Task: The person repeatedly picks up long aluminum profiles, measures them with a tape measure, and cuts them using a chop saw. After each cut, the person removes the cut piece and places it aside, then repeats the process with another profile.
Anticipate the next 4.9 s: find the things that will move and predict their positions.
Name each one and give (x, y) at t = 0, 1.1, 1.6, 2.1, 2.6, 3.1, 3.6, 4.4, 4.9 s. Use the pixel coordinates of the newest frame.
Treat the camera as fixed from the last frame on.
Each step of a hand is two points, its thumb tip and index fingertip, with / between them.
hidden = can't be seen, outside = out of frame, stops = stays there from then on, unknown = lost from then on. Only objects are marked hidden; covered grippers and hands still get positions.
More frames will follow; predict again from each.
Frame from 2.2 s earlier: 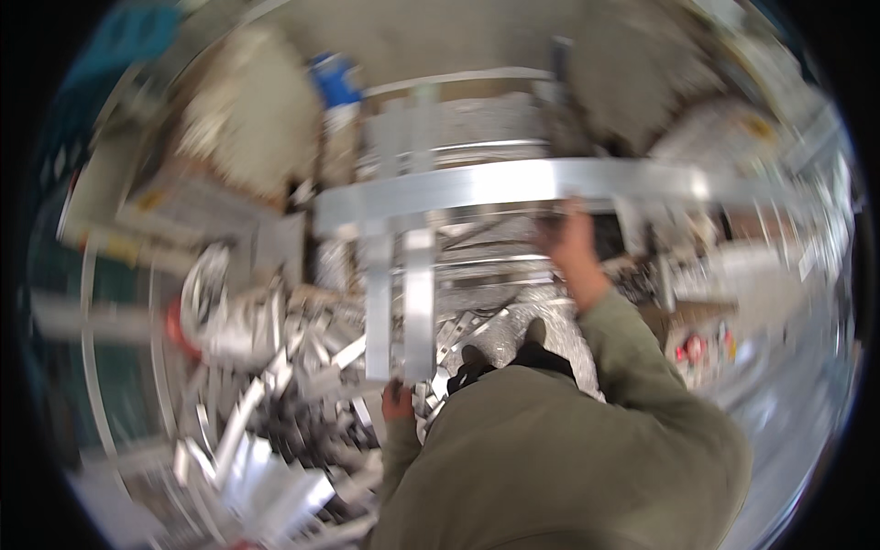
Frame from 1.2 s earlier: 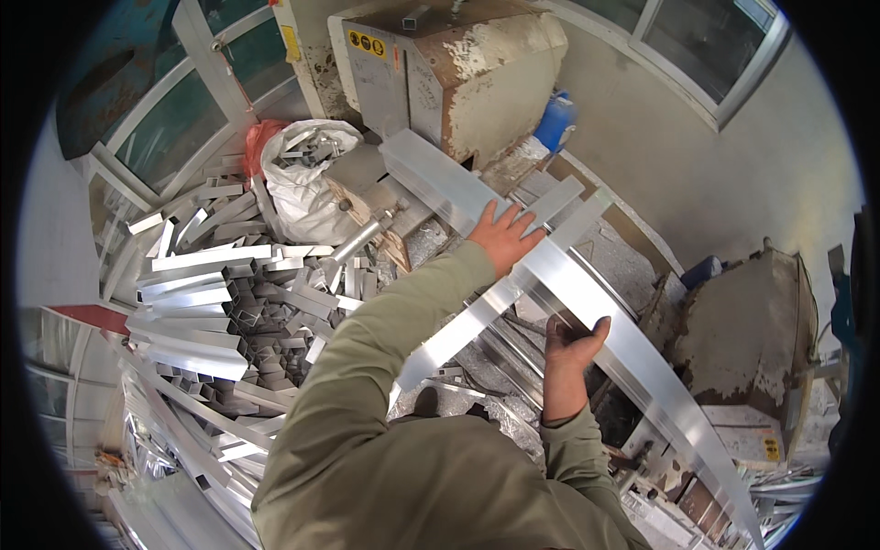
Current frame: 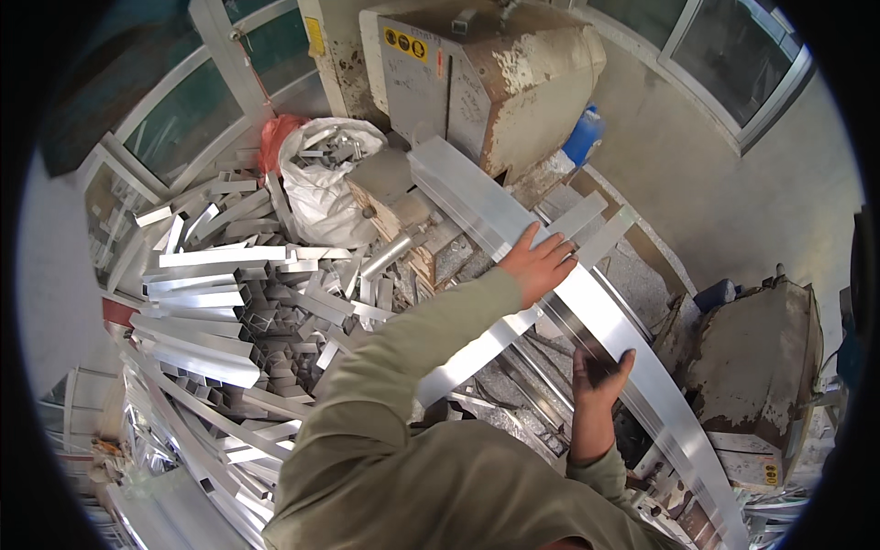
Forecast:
stack of long aluminum profiles: (584, 300) (582, 296) (566, 281) (559, 276) (561, 276) (561, 277) (563, 277) (654, 387) (647, 385)
short aluminum spacer block: (463, 22) (463, 22) (463, 22) (464, 17) (359, 143) (433, 185) (444, 192) hidden hidden
left hand: (540, 288)/(571, 256) (542, 277)/(566, 256) (543, 283)/(568, 253) (468, 23)/(436, 9) (378, 142)/(354, 122) (444, 191)/(429, 171) (453, 202)/(434, 175) (609, 291)/(608, 272) (603, 285)/(599, 270)
right hand: (636, 352)/(609, 339) (612, 340)/(588, 341) (563, 312)/(594, 267) (561, 312)/(591, 270) (562, 311)/(590, 269) (563, 309)/(591, 266) (563, 308)/(592, 268) (615, 337)/(638, 317) (791, 446)/(806, 453)

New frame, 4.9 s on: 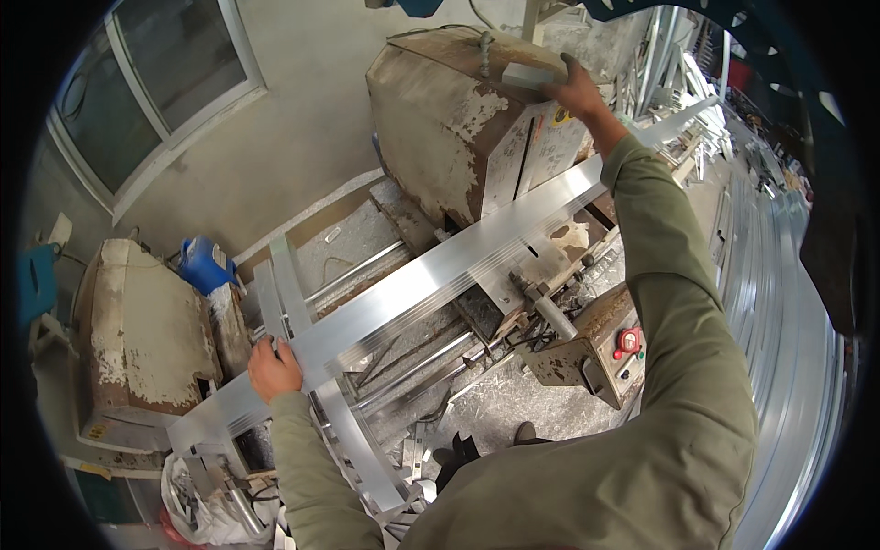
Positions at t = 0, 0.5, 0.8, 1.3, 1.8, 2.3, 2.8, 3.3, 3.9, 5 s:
stack of long aluminum profiles: (406, 291) (414, 285) (419, 280) (414, 282) (415, 271) (402, 286) (421, 268) (397, 271) (384, 270) (346, 321)
short aluminum spacer block: (529, 78) (570, 164) (532, 247) (514, 248) stops
left hand: (279, 341)/(269, 338) (275, 341)/(265, 340) (274, 341)/(261, 342) (271, 343)/(260, 341) (264, 343)/(250, 341) (269, 341)/(253, 341) (282, 340)/(272, 337) (314, 368)/(272, 341) (304, 369)/(258, 341) (304, 352)/(287, 343)
right hand: (541, 82)/(562, 54) (573, 174)/(576, 149) (519, 257)/(537, 228) (566, 252)/(581, 239) (629, 382)/(634, 377) (627, 371)/(629, 379) (621, 366)/(621, 376) (651, 342)/(654, 340) (652, 335)/(656, 324) (651, 327)/(650, 314)

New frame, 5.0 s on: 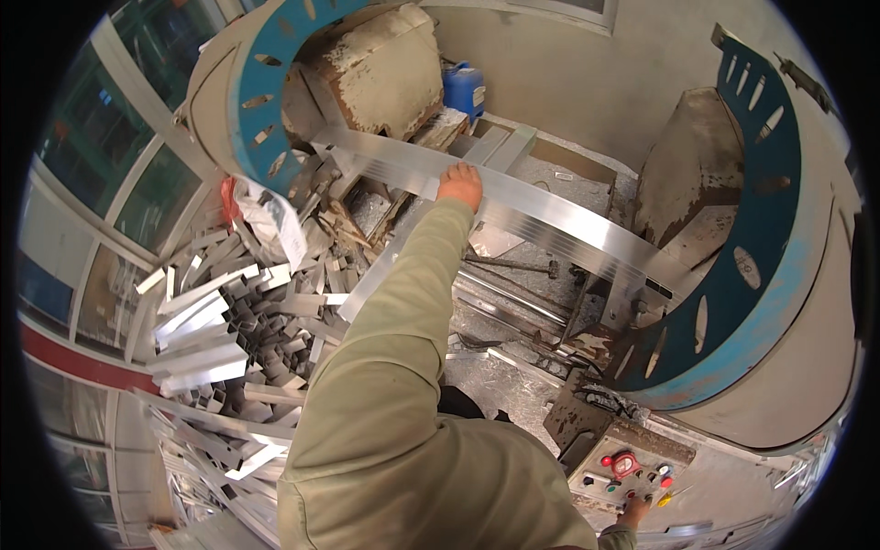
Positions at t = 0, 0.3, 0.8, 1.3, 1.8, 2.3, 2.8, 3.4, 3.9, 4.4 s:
stack of long aluminum profiles: (516, 203) (512, 203) (512, 203) (509, 201) (507, 201) (506, 201) (504, 199) (505, 199) (508, 200) (539, 215)
left hand: (470, 185)/(467, 169) (470, 191)/(468, 166) (469, 199)/(468, 163) (470, 186)/(469, 165) (470, 184)/(469, 165) (470, 185)/(469, 165) (470, 202)/(468, 163) (470, 185)/(468, 165) (466, 184)/(464, 166) (462, 203)/(465, 165)
right hand: (636, 495)/(647, 489) (634, 497)/(649, 490) (635, 497)/(648, 490) (638, 498)/(653, 487) (637, 498)/(653, 489) (636, 499)/(651, 489) (637, 498)/(653, 487) (623, 498)/(626, 499) (588, 483)/(590, 488) (609, 468)/(610, 470)

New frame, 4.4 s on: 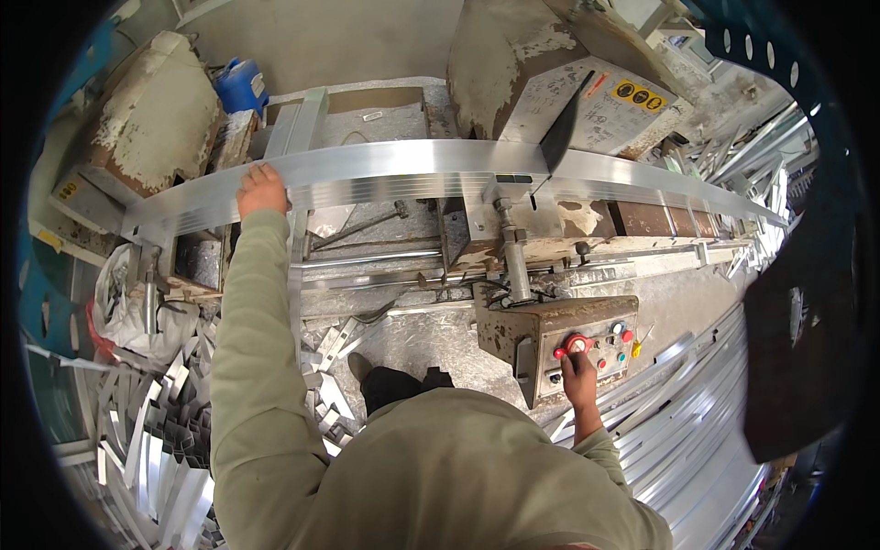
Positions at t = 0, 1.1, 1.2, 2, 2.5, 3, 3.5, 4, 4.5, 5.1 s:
stack of long aluminum profiles: (357, 170) (364, 171) (364, 170) (350, 175) (265, 182) (240, 194) (247, 193) (266, 191) (297, 178) (292, 199)
short aluminum spacer block: hidden hidden hidden hidden hidden (133, 231) (48, 184) hidden hidden hidden
short aluminum spacer block: (513, 181) (515, 181) (515, 181) (619, 50) hidden hidden hidden hidden hidden hidden
left hand: (278, 203)/(262, 165) (278, 201)/(260, 165) (279, 202)/(260, 165) (273, 191)/(262, 168) (289, 180)/(276, 164) (152, 223)/(140, 213) (56, 180)/(43, 184) (233, 227)/(239, 240) (260, 184)/(278, 186) (227, 217)/(248, 201)
right hand: (565, 357)/(568, 358) (508, 200)/(509, 182) (509, 197)/(511, 185) (638, 59)/(633, 66) (335, 141)/(348, 133) (334, 145)/(356, 147) (335, 147)/(354, 149) (331, 153)/(350, 151) (328, 152)/(347, 150) (434, 194)/(437, 140)

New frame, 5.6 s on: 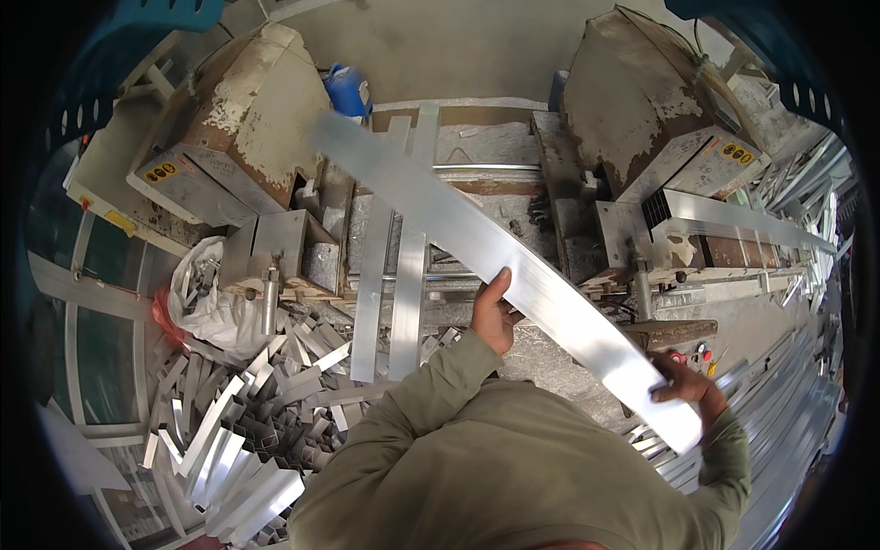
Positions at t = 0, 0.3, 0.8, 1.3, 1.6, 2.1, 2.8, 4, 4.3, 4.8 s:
stack of long aluminum profiles: (506, 264) (517, 253) (534, 221) (442, 239) (418, 237) (402, 241) (406, 238) (413, 234) stops
red tape measure: (675, 359) (675, 359) (675, 359) (675, 359) (675, 359) (675, 359) (672, 360) (524, 358) (587, 384) (526, 332)
left hand: (503, 270)/(516, 268) (512, 248)/(519, 255) (538, 240)/(523, 229) (438, 300)/(427, 281) (405, 310)/(407, 290) (375, 316)/(387, 318) (386, 320)/(377, 323) (493, 339)/(488, 332) (275, 221)/(274, 222) (355, 350)/(341, 345)
right hand: (650, 403)/(649, 352) (619, 421)/(605, 380) (583, 286)/(560, 282) (447, 257)/(439, 261) (420, 269)/(427, 268) (515, 379)/(520, 375) (671, 363)/(691, 365) (524, 359)/(519, 343) (594, 395)/(592, 395) (521, 315)/(516, 324)

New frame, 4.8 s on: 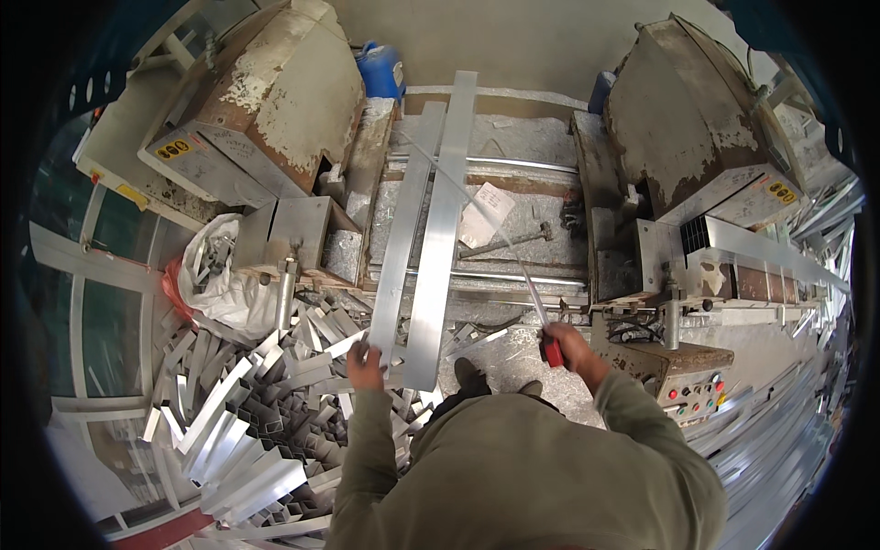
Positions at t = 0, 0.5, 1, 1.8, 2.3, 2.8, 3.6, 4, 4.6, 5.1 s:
red tape measure: (553, 351) (508, 335) (481, 289) (449, 292) (392, 390) (391, 428) (404, 431) stops
left hand: (372, 348)/(357, 340) (375, 448)/(370, 446) (389, 449)/(383, 447) (389, 448)/(389, 455) (417, 402)/(390, 383) (419, 430)/(400, 419) (426, 435)/(408, 424) (426, 436)/(408, 425) stops
right hand: (547, 328)/(541, 336) (506, 309)/(500, 317) (481, 265)/(474, 272) (452, 267)/(442, 275) (404, 362)/(399, 379) (486, 341)/(487, 347) (513, 348)/(513, 352) (515, 350)/(517, 352) (517, 348)/(520, 349) (447, 346)/(427, 334)

